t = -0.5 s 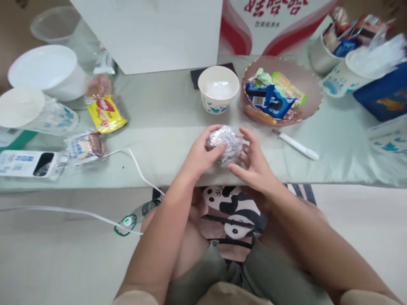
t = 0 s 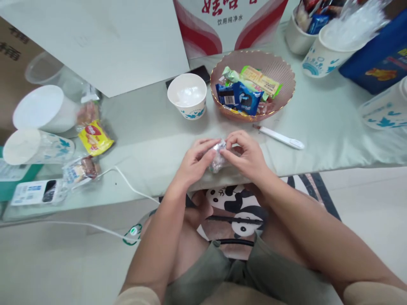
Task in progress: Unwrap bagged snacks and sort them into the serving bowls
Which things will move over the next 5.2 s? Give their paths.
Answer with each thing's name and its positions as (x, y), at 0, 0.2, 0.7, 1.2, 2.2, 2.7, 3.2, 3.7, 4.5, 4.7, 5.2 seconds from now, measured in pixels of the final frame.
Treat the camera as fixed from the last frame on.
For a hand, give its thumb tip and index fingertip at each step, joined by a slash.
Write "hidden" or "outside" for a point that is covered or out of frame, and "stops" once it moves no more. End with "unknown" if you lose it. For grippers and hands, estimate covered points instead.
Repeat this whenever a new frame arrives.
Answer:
clear plastic snack wrap: (218, 156) (215, 156) (203, 144) (224, 168) (212, 137) (189, 128) (217, 142) (217, 151) (213, 144) (214, 144) (211, 152)
bunch of green and white snack packets: (218, 156) (215, 156) (202, 143) (219, 166) (209, 136) (188, 128) (218, 144) (230, 151) (213, 144) (215, 144) (207, 154)
white utility knife: (280, 137) (280, 137) (276, 137) (254, 150) (237, 154) (249, 147) (267, 140) stops
left hand: (218, 151)/(222, 143) (227, 168)/(221, 140) (207, 150)/(198, 135) (224, 170)/(212, 136) (216, 145)/(203, 134) (189, 133)/(178, 133) (227, 158)/(215, 141) (187, 130)/(187, 139) (176, 142)/(171, 134) (199, 148)/(196, 144) (193, 146)/(191, 151)
right hand: (220, 151)/(226, 153) (218, 144)/(225, 148) (272, 140)/(273, 135) (234, 161)/(245, 158) (235, 150)/(234, 160) (242, 148)/(241, 150) (244, 152)/(236, 139) (225, 159)/(219, 144) (260, 141)/(253, 129) (232, 155)/(225, 140) (240, 152)/(241, 164)

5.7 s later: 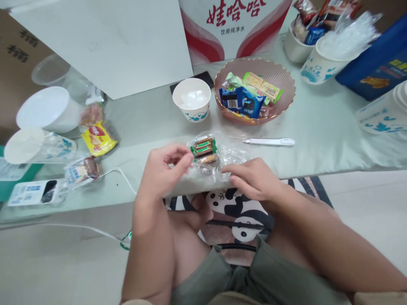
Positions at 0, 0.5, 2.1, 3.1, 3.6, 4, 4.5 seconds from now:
clear plastic snack wrap: (213, 161) (205, 162) (200, 165) (203, 170) (192, 159) (186, 147) (196, 150)
bunch of green and white snack packets: (204, 149) (204, 149) (223, 140) (217, 142) (226, 143) (222, 145) (223, 144)
left hand: (190, 153)/(191, 157) (191, 147)/(187, 145) (184, 137)/(191, 136) (189, 128)/(195, 136) (167, 130)/(179, 132) (158, 129)/(175, 126) (175, 130)/(193, 130)
right hand: (230, 177)/(221, 175) (213, 180)/(199, 167) (216, 144)/(228, 120) (216, 144)/(215, 128) (225, 153)/(225, 137) (219, 157)/(218, 141) (214, 162)/(218, 139)

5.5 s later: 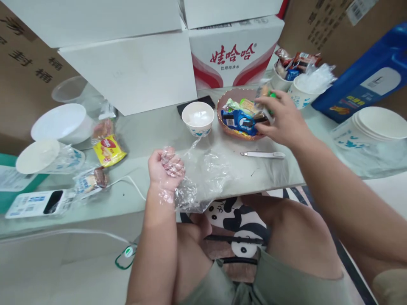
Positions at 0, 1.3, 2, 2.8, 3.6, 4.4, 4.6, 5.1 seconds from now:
clear plastic snack wrap: (197, 176) (222, 177) (235, 176) (216, 177) (218, 163) (216, 169) (210, 168) (218, 166)
bunch of green and white snack packets: (267, 100) (256, 115) stops
left hand: (170, 150)/(162, 163) (178, 142)/(182, 150) (192, 163)/(195, 162) (194, 174)/(195, 163) (213, 165)/(213, 160) (203, 165)/(201, 158) (200, 162)/(193, 147) (207, 159)/(202, 157)
right hand: (254, 127)/(256, 105) (250, 152)/(253, 156) (251, 153)/(259, 152) (224, 176)/(224, 155) (227, 162)/(226, 157) (226, 166)/(233, 144) (222, 168)/(224, 155) (233, 161)/(236, 162)

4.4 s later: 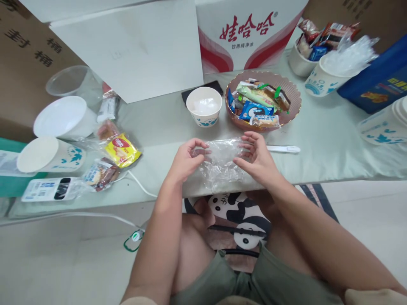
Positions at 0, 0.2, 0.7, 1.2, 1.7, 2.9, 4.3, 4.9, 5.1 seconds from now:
clear plastic snack wrap: (221, 162) (215, 161) (223, 159) (217, 170) (235, 158) hidden hidden hidden hidden
clear plastic snack wrap: (100, 175) (100, 175) (100, 175) (100, 175) (100, 175) (100, 175) (208, 159) (212, 155) (211, 153)
bunch of brown and white snack packets: (100, 175) (100, 175) (100, 175) (100, 175) (100, 175) (100, 175) (206, 161) (212, 155) (212, 151)
left hand: (207, 158)/(205, 150) (204, 154)/(197, 137) (212, 151)/(206, 149) (207, 151)/(199, 145) (240, 164)/(237, 156) (180, 142)/(177, 145) (183, 150)/(189, 153) (219, 150)/(213, 146) (215, 145)/(205, 145)
right hand: (233, 159)/(241, 134) (228, 161)/(230, 147) (241, 154)/(244, 155) (229, 166)/(228, 156) (239, 161)/(238, 150) unknown

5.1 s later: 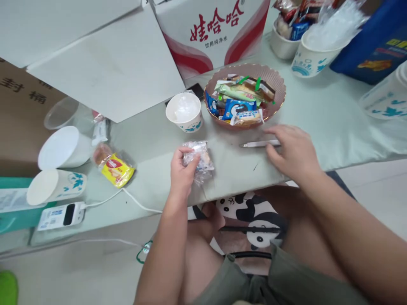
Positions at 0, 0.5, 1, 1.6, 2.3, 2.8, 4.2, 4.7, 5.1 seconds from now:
white utility knife: (266, 143) (237, 152) (232, 150) (226, 154) (222, 161) (252, 150) stops
clear plastic snack wrap: (198, 161) (204, 158) (201, 159) (201, 154) (184, 148) (216, 159) (206, 158) (195, 159) (191, 162)
bunch of brown and white snack packets: (198, 159) (204, 158) (201, 159) (201, 154) (184, 148) (216, 159) (214, 164) (210, 165) (207, 170)
left hand: (199, 154)/(191, 154) (215, 177)/(210, 155) (206, 161)/(206, 153) (207, 158)/(209, 150) (182, 151)/(176, 148) (202, 158)/(196, 149) (203, 162)/(198, 174) (189, 153)/(191, 154) unknown
right hand: (265, 145)/(257, 135) (240, 160)/(239, 160) (232, 156)/(232, 162) (224, 150)/(219, 158) (225, 163)/(226, 173) (238, 164)/(225, 148) (227, 163)/(220, 159) (210, 175)/(210, 149) (207, 166)/(207, 158)

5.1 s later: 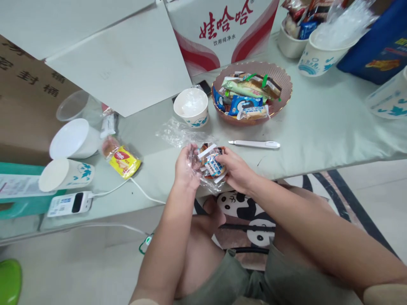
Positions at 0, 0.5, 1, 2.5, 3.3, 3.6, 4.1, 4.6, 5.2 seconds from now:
clear plastic snack wrap: (196, 154) (190, 159) (164, 165) (202, 171) (211, 161) (209, 174) (226, 160) (219, 162) (217, 160)
bunch of brown and white snack packets: (211, 164) (214, 166) (211, 173) (260, 79) stops
right hand: (212, 157)/(212, 151) (214, 161)/(206, 154) (211, 172)/(202, 168) (223, 160)/(222, 165) (235, 156)/(230, 150) (226, 155)/(226, 145) (241, 135)/(242, 142) (256, 126)/(261, 138) (260, 134)/(271, 143)

